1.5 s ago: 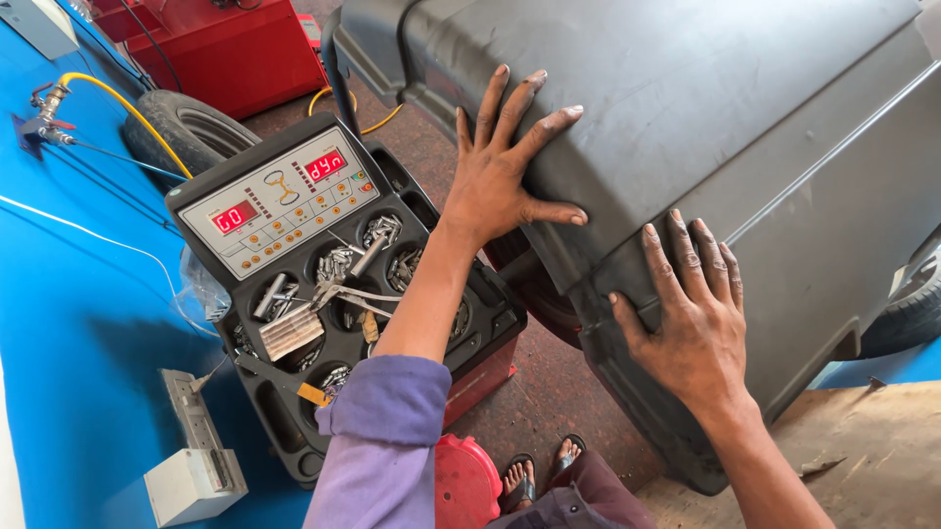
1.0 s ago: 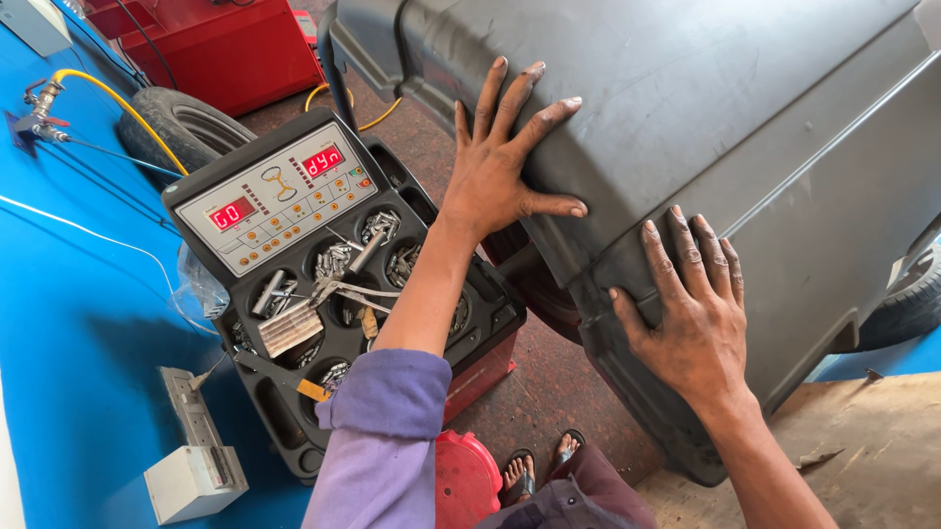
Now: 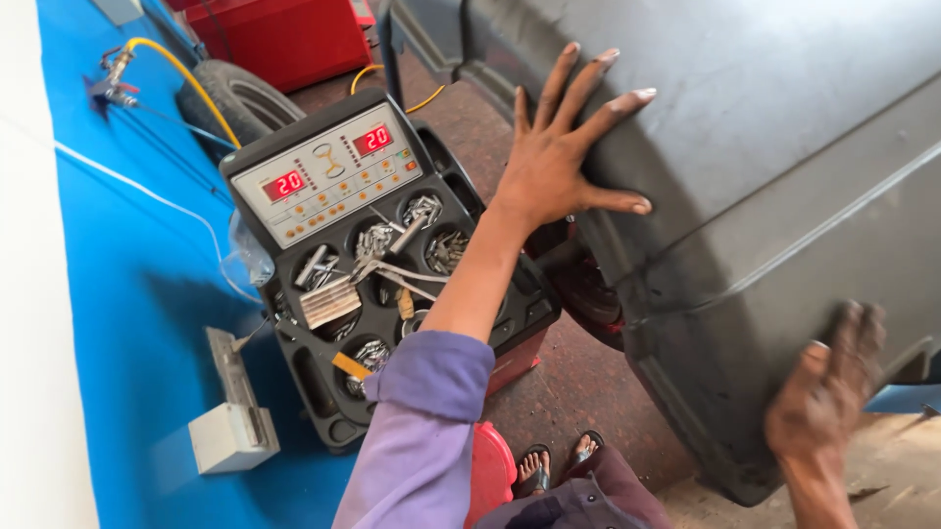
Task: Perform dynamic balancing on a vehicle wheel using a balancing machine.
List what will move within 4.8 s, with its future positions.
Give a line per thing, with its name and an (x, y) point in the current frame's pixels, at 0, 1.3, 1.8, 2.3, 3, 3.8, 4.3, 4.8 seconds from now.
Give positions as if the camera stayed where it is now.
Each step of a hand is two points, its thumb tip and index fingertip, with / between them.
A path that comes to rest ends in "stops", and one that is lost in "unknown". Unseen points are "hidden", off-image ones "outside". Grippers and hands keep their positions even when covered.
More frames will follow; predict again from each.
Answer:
dark grey wheel guard hood: (720, 198) (795, 37) hidden hidden hidden hidden hidden hidden
car wheel with black steel rim: (585, 294) (585, 294) (694, 159) (712, 143) (733, 133) (723, 132) (719, 135) (714, 138)
left hand: (642, 220)/(649, 98) outside (694, 187)/(616, 188) (749, 203)/(663, 182) (739, 174)/(653, 202) (704, 159)/(636, 195) (705, 153)/(630, 196) (687, 141)/(617, 188)

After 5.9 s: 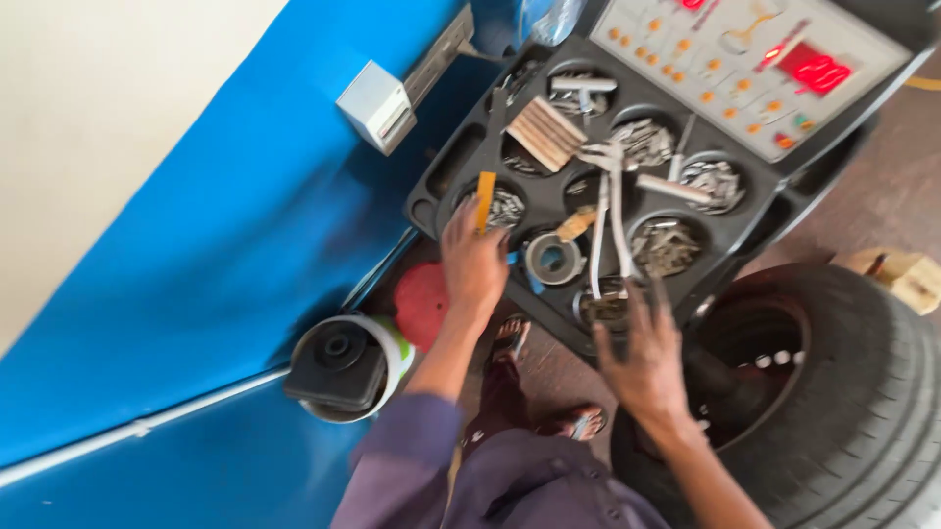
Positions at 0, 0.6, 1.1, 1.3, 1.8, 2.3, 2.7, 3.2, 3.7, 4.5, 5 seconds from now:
metal wheel weight pliers: (612, 206) (612, 206) (612, 206) (612, 206) (601, 217) (602, 210) (618, 219) (636, 348) (732, 444) (734, 401) (736, 398)
small silver clip-on wheel weight: hidden hidden (565, 245) (558, 257) (535, 270) (525, 258) (534, 255) (596, 283) (758, 445) (758, 428) (762, 428)
left hand: (505, 240)/(503, 230) (505, 227)/(506, 215) (555, 264)/(558, 248) (556, 272)/(562, 243) (527, 269)/(532, 257) (517, 258)/(521, 248) (525, 254)/(528, 252) (585, 283)/(588, 278) (750, 440)/(749, 433) (749, 424)/(748, 420) (746, 422)/(759, 419)
right hand: (598, 328)/(632, 278) (595, 281)/(627, 238) (568, 258)/(566, 247) (569, 274)/(568, 256) (573, 275)/(612, 245) (575, 250)/(617, 240) (603, 254)/(628, 258) (616, 389)/(640, 361) (718, 482)/(716, 456) (714, 463)/(746, 427) (679, 439)/(696, 428)

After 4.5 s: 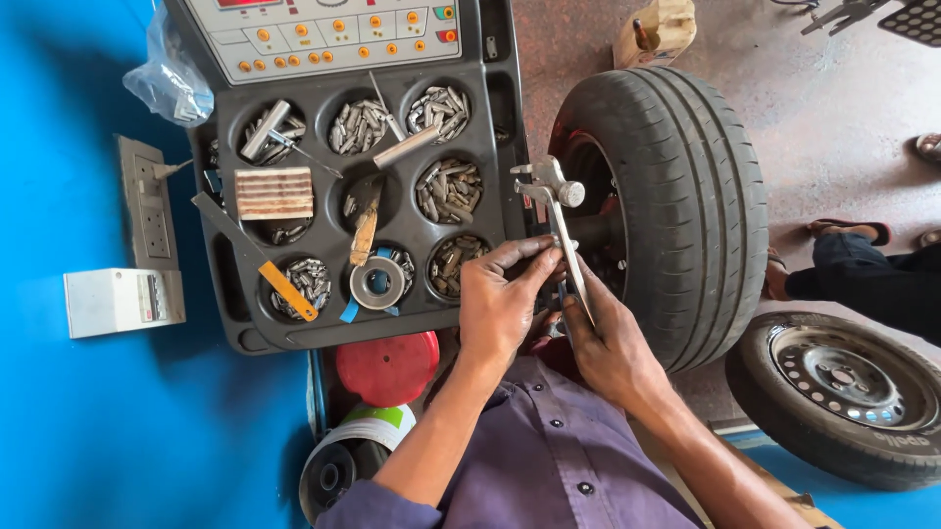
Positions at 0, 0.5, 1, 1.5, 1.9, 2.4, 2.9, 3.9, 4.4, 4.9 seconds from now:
car wheel with black steel rim: (654, 220) (654, 220) (654, 220) (654, 220) (654, 220) (690, 245) (690, 242) (747, 228) (810, 256) (748, 277)
metal wheel weight pliers: (562, 228) (557, 224) (552, 220) (580, 222) (652, 218) (758, 173) (751, 163) (858, 179) (932, 328) (824, 332)
small silver clip-on wheel weight: (568, 245) (563, 247) (558, 241) (581, 239) (612, 233) (610, 253) (622, 257) (726, 213) (843, 251) (748, 274)
left hand: (556, 251)/(560, 245) (548, 256)/(557, 242) (544, 249)/(552, 237) (570, 246)/(574, 238) (603, 241)/(606, 232) (604, 257)/(602, 253) (614, 256)/(614, 244) (725, 213)/(721, 201) (846, 244)/(841, 241) (753, 266)/(742, 267)
right hand: (567, 301)/(567, 249) (533, 309)/(543, 284) (527, 298)/(535, 280) (555, 294)/(562, 274) (648, 283)/(651, 256) (742, 240)/(778, 222) (737, 229)/(771, 207) (791, 251)/(811, 232) (854, 366)/(865, 360) (779, 371)/(784, 359)

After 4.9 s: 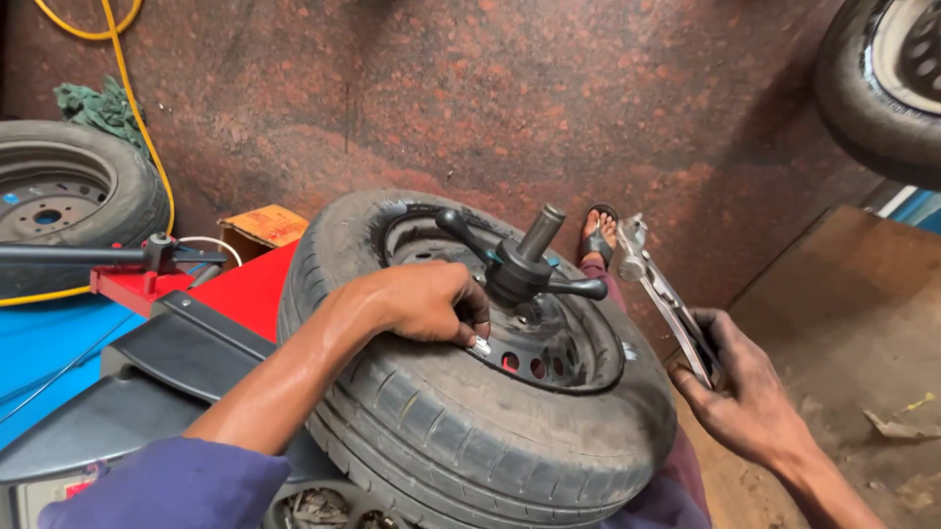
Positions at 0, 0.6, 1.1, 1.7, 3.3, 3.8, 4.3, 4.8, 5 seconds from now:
car wheel with black steel rim: (478, 357) (468, 353) (468, 353) (455, 349) (333, 523) (352, 518) (343, 504) (362, 474) (346, 513)
metal wheel weight pliers: (665, 294) (583, 285) (566, 319) (576, 281) hidden (261, 441) (240, 433) (220, 436) (220, 459)
left hand: (468, 343)/(476, 331) (464, 345)/(478, 340) (461, 336)/(456, 303) (452, 336)/(445, 301) outside outside outside/(380, 522) outside/(462, 488) outside/(417, 520)
right hand: (673, 367)/(684, 323) (603, 368)/(599, 302) (601, 371)/(582, 323) (600, 409)/(591, 337) unknown

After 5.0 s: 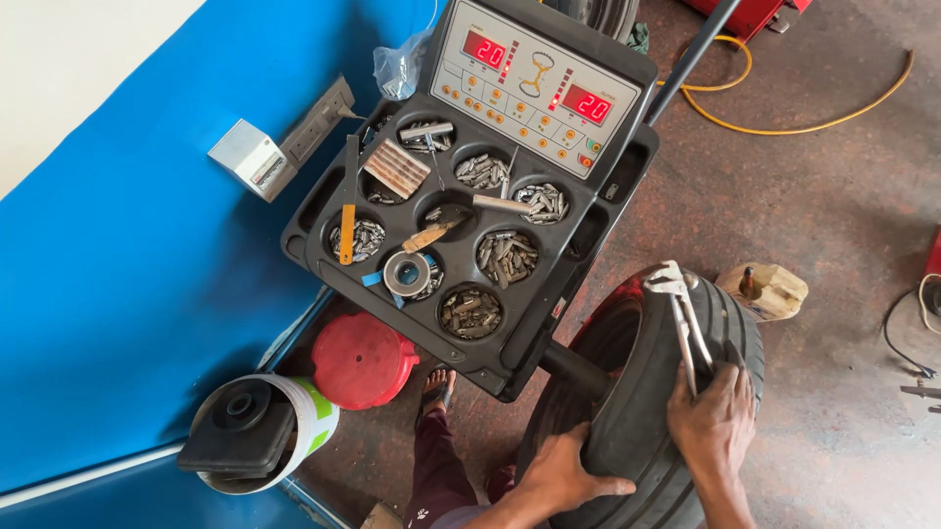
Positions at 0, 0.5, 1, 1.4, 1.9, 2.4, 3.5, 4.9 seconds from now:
car wheel with black steel rim: (644, 404) (641, 402) (645, 410) (651, 398) (643, 376) (644, 376) (645, 371) (631, 362)
metal wheel weight pliers: (684, 316) (681, 311) (685, 301) (689, 303) (688, 297) (690, 299) (699, 308) (571, 321)
small silver clip-on wheel weight: hidden hidden hidden hidden hidden (478, 316) (620, 356) (600, 346)
left hand: (629, 491)/(590, 431) (648, 462)/(604, 414) (652, 454)/(606, 411) (555, 418)/(539, 401) (483, 321)/(478, 315) (486, 314)/(480, 309) (618, 357)/(617, 361) (597, 351)/(581, 360)
right hand: (684, 366)/(717, 366) (688, 363)/(723, 353) (692, 354)/(725, 340) (694, 358)/(720, 344) (692, 348)/(712, 334) (692, 349)/(713, 333) (694, 354)/(712, 361) (605, 304)/(598, 315)

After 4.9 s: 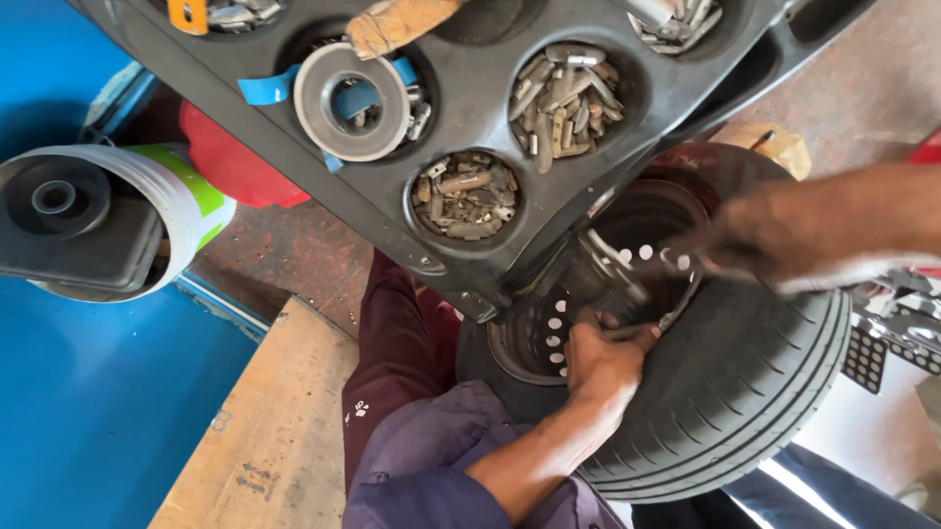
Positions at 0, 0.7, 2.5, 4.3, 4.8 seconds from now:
metal wheel weight pliers: (640, 272) (682, 282) hidden hidden hidden
left hand: (656, 329)/(622, 326) (611, 348)/(594, 342) unknown
right hand: (722, 281)/(687, 277) (776, 329)/(733, 298) unknown

